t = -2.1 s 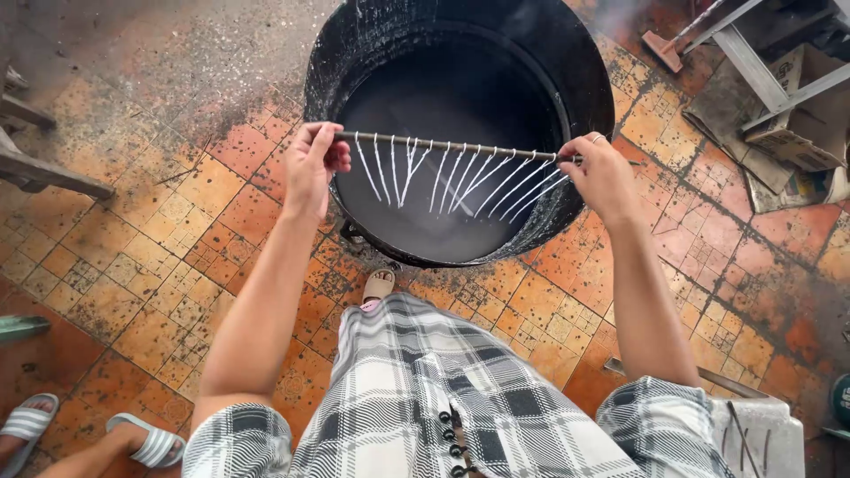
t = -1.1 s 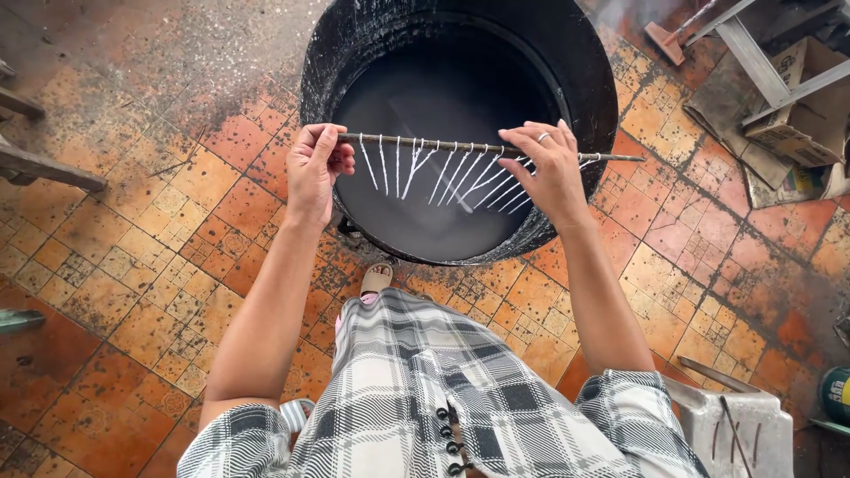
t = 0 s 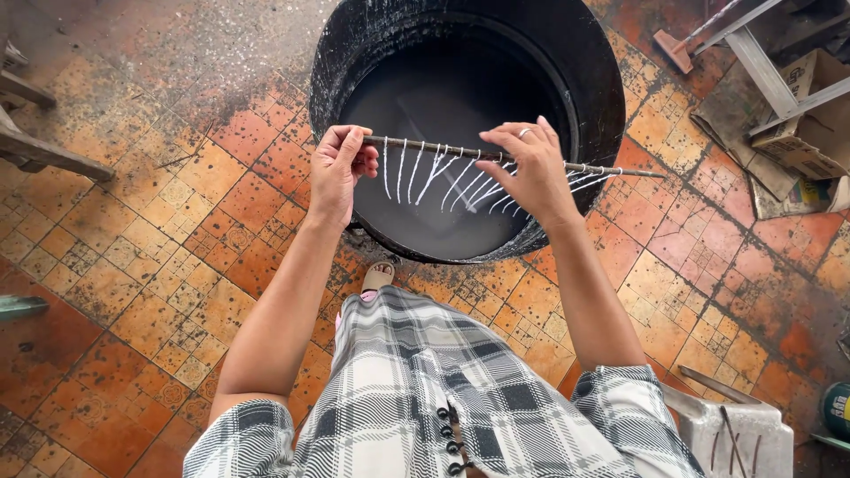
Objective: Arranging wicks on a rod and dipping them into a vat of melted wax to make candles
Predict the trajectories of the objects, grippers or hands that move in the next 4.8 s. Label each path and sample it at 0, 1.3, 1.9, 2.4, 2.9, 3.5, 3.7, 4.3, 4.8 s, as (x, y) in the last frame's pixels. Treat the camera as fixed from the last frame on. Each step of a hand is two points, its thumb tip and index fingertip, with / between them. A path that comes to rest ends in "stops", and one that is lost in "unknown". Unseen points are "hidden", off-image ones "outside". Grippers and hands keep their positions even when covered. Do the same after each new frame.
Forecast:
wooden rod with white wicks: (494, 155) (504, 146) (506, 140) (511, 139) (523, 124) (537, 91) (532, 92) (533, 107) (541, 113)
left hand: (358, 129)/(368, 133) (341, 130)/(353, 131) (333, 129)/(345, 129) (333, 124)/(347, 126) (318, 105)/(332, 106) (299, 74)/(315, 80) (307, 79)/(322, 84) (327, 101)/(340, 100) (318, 103)/(334, 104)
right hand: (479, 166)/(482, 139) (612, 186)/(617, 176) (498, 222)/(495, 216) (509, 205)/(517, 178) (495, 196)/(493, 170) (465, 242)/(475, 266) (470, 240)/(494, 256) (457, 172)/(457, 131) (436, 200)/(428, 171)

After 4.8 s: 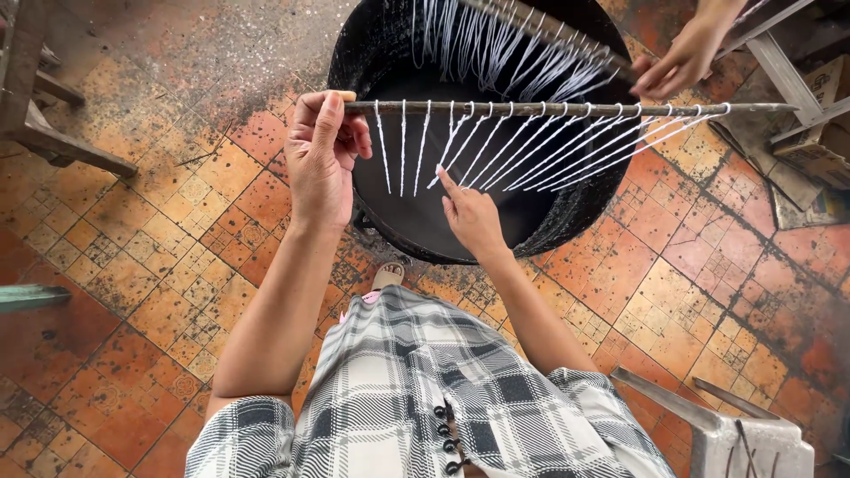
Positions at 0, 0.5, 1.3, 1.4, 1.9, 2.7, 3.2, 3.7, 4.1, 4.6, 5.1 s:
wooden rod with white wicks: (550, 109) (558, 103) (557, 103) (557, 106) (555, 114) (567, 143) (556, 154) (539, 154) (547, 155) (552, 155) (562, 126)
left hand: (332, 97)/(347, 98) (320, 94)/(335, 99) (328, 102)/(342, 106) (330, 105)/(343, 110) (337, 113)/(348, 118) (362, 127)/(374, 131) (351, 134)/(363, 138) (336, 138)/(350, 141) (337, 138)/(351, 141) (334, 138)/(349, 141) (315, 114)/(332, 118)
right hand: (446, 198)/(438, 169) (428, 232)/(431, 229) (506, 272)/(519, 254) (510, 277)/(525, 257) (503, 287)/(504, 258) (504, 148)/(500, 131) (522, 164)/(509, 138) (550, 167)/(516, 146) (494, 199)/(489, 199) (454, 191)/(455, 164) (434, 207)/(429, 182)

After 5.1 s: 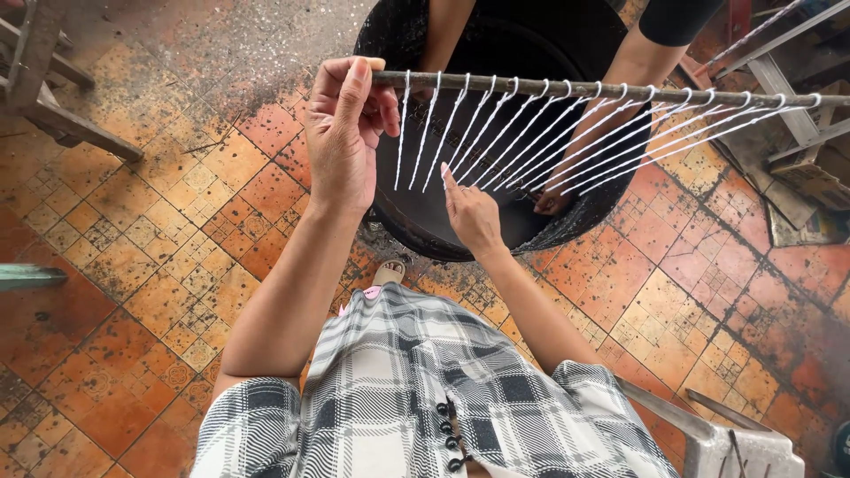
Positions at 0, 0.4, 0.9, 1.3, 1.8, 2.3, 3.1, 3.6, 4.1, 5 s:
wooden rod with white wicks: (598, 90) (615, 62) (639, 88) (592, 68) (209, 15) outside outside outside outside outside
left hand: (360, 68)/(375, 75) (361, 36)/(376, 44) (379, 39)/(396, 45) (315, 36)/(329, 54) outside outside outside outside unknown
right hand: (448, 192)/(445, 166) (437, 210)/(435, 196) (489, 249)/(508, 264) (507, 253)/(504, 242) (465, 221)/(476, 209) (479, 203)/(479, 212) outside outside outside outside

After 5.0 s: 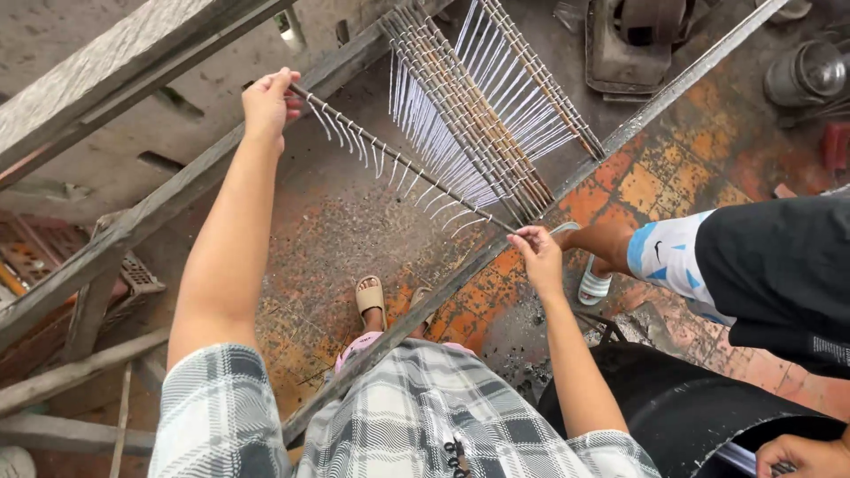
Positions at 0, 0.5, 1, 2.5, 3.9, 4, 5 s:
wooden rod with white wicks: (402, 161) (426, 132) (431, 127) (439, 142) (442, 150) (443, 150) (456, 170)
left hand: (286, 71)/(299, 79) (345, 41)/(355, 45) (350, 39)/(363, 32) (306, 293)/(305, 277) (304, 298)/(304, 282) (303, 297)/(303, 281) (466, 384)/(477, 378)
right hand: (515, 238)/(516, 235) (509, 235)/(511, 232) (505, 224)/(507, 219) (510, 235)/(514, 237) (509, 239)/(514, 238) (510, 238)/(515, 239) (477, 384)/(465, 358)

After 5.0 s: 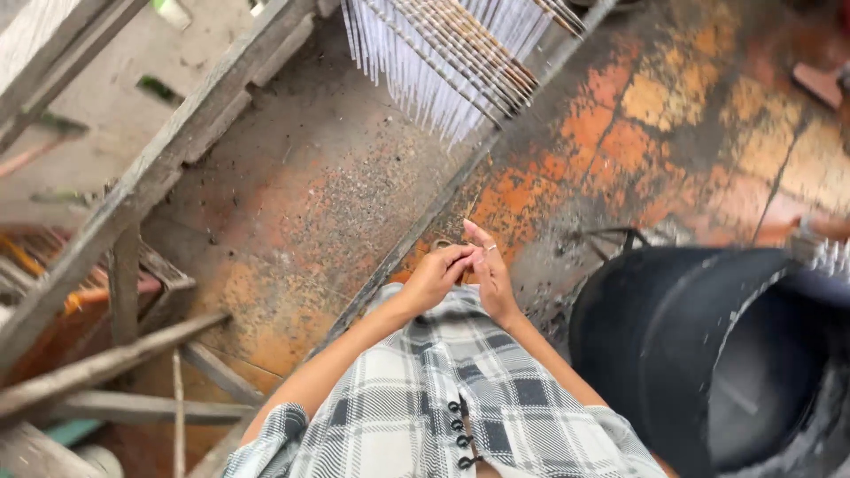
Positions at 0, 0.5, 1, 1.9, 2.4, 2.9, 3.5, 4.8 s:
left hand: (471, 262)/(482, 256) (468, 402)/(460, 414) outside outside outside outside outside outside
right hand: (479, 252)/(464, 234) (468, 409)/(463, 401) outside outside outside outside outside unknown

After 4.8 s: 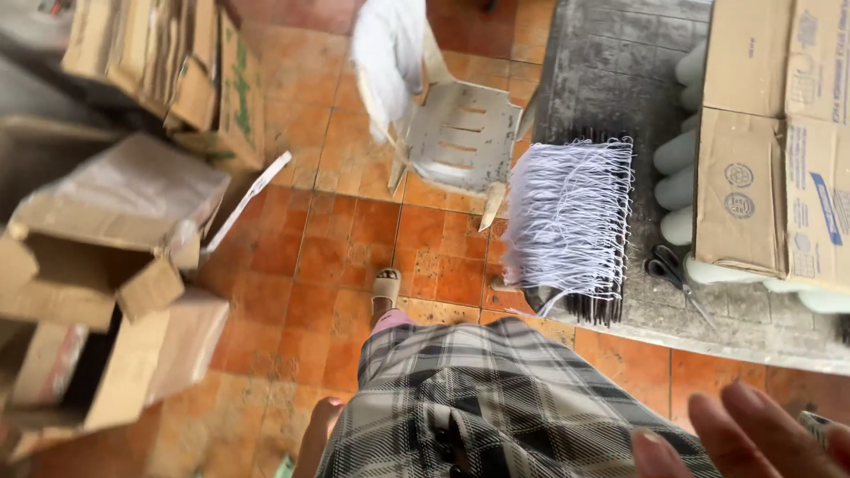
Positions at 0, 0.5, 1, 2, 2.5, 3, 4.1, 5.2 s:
wooden rod with white wicks: hidden hidden hidden (619, 209) (620, 218) (628, 216) (607, 200) (371, 414)
left hand: (346, 400)/(344, 397) (297, 207)/(299, 205) (422, 165)/(427, 168) (639, 114)/(644, 115) (639, 133)/(637, 131) (658, 124)/(649, 123) (682, 70)/(680, 82) (551, 270)/(541, 281)

